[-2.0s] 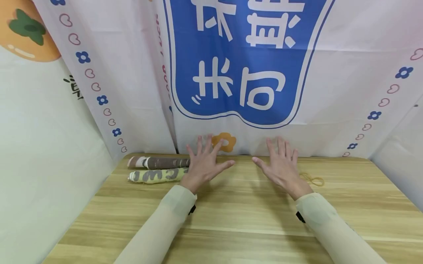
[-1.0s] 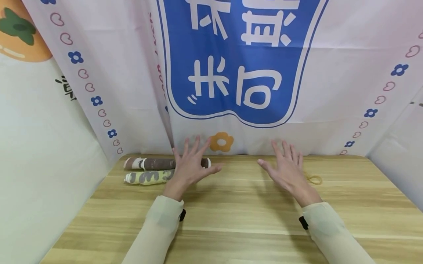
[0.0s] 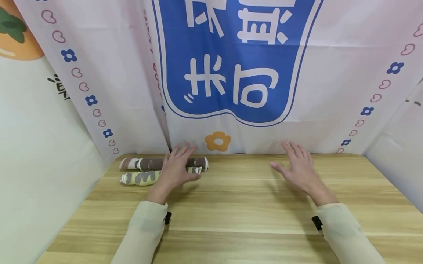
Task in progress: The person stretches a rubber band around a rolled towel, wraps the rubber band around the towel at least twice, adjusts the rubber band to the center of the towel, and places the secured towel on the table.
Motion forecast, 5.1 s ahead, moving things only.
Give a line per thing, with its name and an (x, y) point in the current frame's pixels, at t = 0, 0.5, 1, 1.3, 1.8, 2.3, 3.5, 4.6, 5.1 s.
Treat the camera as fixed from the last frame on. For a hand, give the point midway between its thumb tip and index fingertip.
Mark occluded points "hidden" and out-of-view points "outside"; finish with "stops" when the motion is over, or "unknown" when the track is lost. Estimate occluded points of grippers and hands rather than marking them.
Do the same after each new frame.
yellow and gray rolled towel: (159, 176) (159, 176) (159, 176) (159, 176) (160, 177) (161, 176) (163, 178) (171, 179) (174, 178)
yellow rubber band: (312, 179) (312, 179) (312, 179) (312, 179) (312, 179) (305, 178) (302, 174) (307, 166) (314, 164)
left hand: (193, 160) (191, 162) (189, 167) (188, 169) (184, 171) (183, 173) (184, 179) (193, 175) (197, 170)
right hand: (271, 152) (282, 155) (290, 160) (293, 167) (294, 174) (294, 178) (297, 174) (304, 158) (305, 151)

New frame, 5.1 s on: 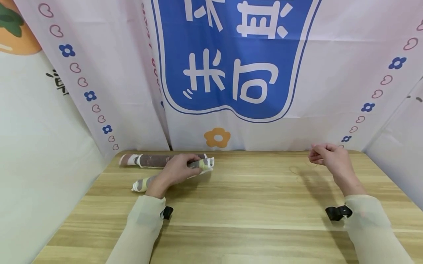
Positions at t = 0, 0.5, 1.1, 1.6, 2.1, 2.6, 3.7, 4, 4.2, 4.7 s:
yellow and gray rolled towel: (173, 175) (177, 175) (187, 173) (192, 172) (194, 172) (200, 172) (212, 176) (213, 176) (212, 176) (208, 175)
yellow rubber band: (313, 161) (311, 160) (300, 161) (290, 161) (281, 160) (275, 160) (251, 169) (250, 169) (247, 170) (240, 167)
left hand: (196, 167) (199, 166) (208, 166) (213, 165) (215, 164) (220, 166) (232, 173) (234, 169) (235, 169) (229, 167)
right hand: (305, 148) (304, 144) (292, 144) (284, 146) (274, 145) (267, 145) (245, 156) (242, 159) (239, 162) (237, 169)

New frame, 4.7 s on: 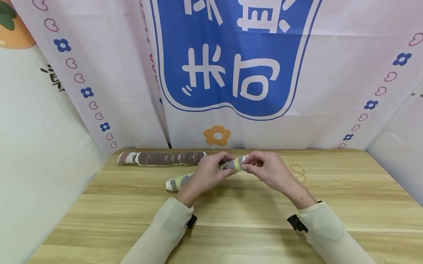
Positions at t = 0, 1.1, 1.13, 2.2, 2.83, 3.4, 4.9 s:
yellow rubber band: (240, 166) (241, 163) (241, 163) (233, 157) (233, 160) (232, 156) (239, 162)
left hand: (229, 166) (225, 154) (225, 153) (224, 152) (221, 151) (219, 151) (228, 159)
right hand: (237, 168) (240, 175) (239, 176) (222, 170) (229, 159) (230, 163) (235, 156)

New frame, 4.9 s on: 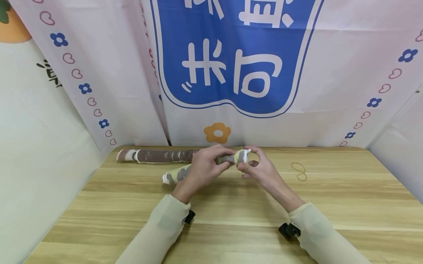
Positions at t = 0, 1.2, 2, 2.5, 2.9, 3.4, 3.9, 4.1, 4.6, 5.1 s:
yellow and gray rolled towel: (207, 166) (209, 169) (212, 167) (213, 166) (213, 165) (217, 166) (215, 167) (210, 167) (206, 167) (212, 170)
yellow rubber band: (239, 160) (241, 172) (245, 167) (240, 158) (238, 153) (241, 154) (246, 161) (242, 159) (235, 159) (237, 161)
left hand: (229, 157) (230, 167) (229, 158) (229, 153) (228, 151) (232, 150) (230, 151) (226, 150) (222, 150) (227, 153)
right hand: (235, 154) (236, 170) (237, 164) (236, 157) (240, 157) (247, 165) (246, 179) (241, 179) (230, 182) (225, 179)

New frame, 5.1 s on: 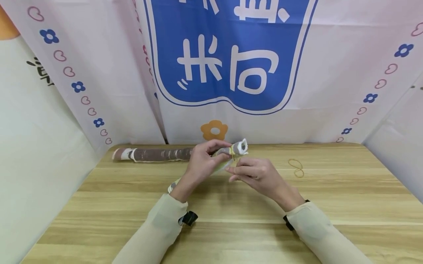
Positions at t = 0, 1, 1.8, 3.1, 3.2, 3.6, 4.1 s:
yellow and gray rolled towel: (209, 168) (201, 166) (200, 164) (204, 166) (204, 166) (209, 168) (214, 175)
yellow rubber band: (233, 159) (229, 156) (224, 149) (229, 151) (229, 151) (233, 152) (235, 150)
left hand: (224, 151) (216, 145) (213, 144) (219, 146) (220, 147) (225, 150) (226, 150)
right hand: (222, 177) (225, 159) (227, 154) (228, 158) (227, 158) (229, 155) (231, 150)

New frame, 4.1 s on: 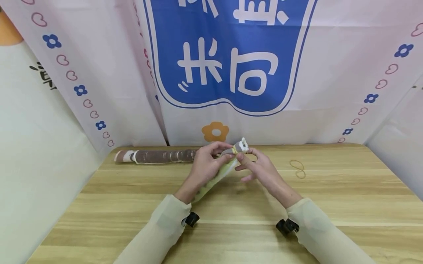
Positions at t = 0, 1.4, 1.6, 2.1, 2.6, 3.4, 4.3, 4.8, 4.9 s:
yellow and gray rolled towel: (215, 176) (220, 179) (218, 176) (218, 172) (218, 175) (220, 176) (219, 179) (231, 184) (231, 185)
yellow rubber band: (235, 151) (246, 151) (245, 151) (245, 155) (247, 159) (247, 160) (240, 150) (245, 145) (245, 145)
left hand: (227, 152) (237, 152) (238, 153) (237, 155) (238, 159) (236, 159) (228, 149) (233, 146) (234, 146)
right hand: (231, 151) (240, 148) (240, 150) (239, 157) (239, 162) (241, 160) (242, 162) (244, 151) (244, 148)

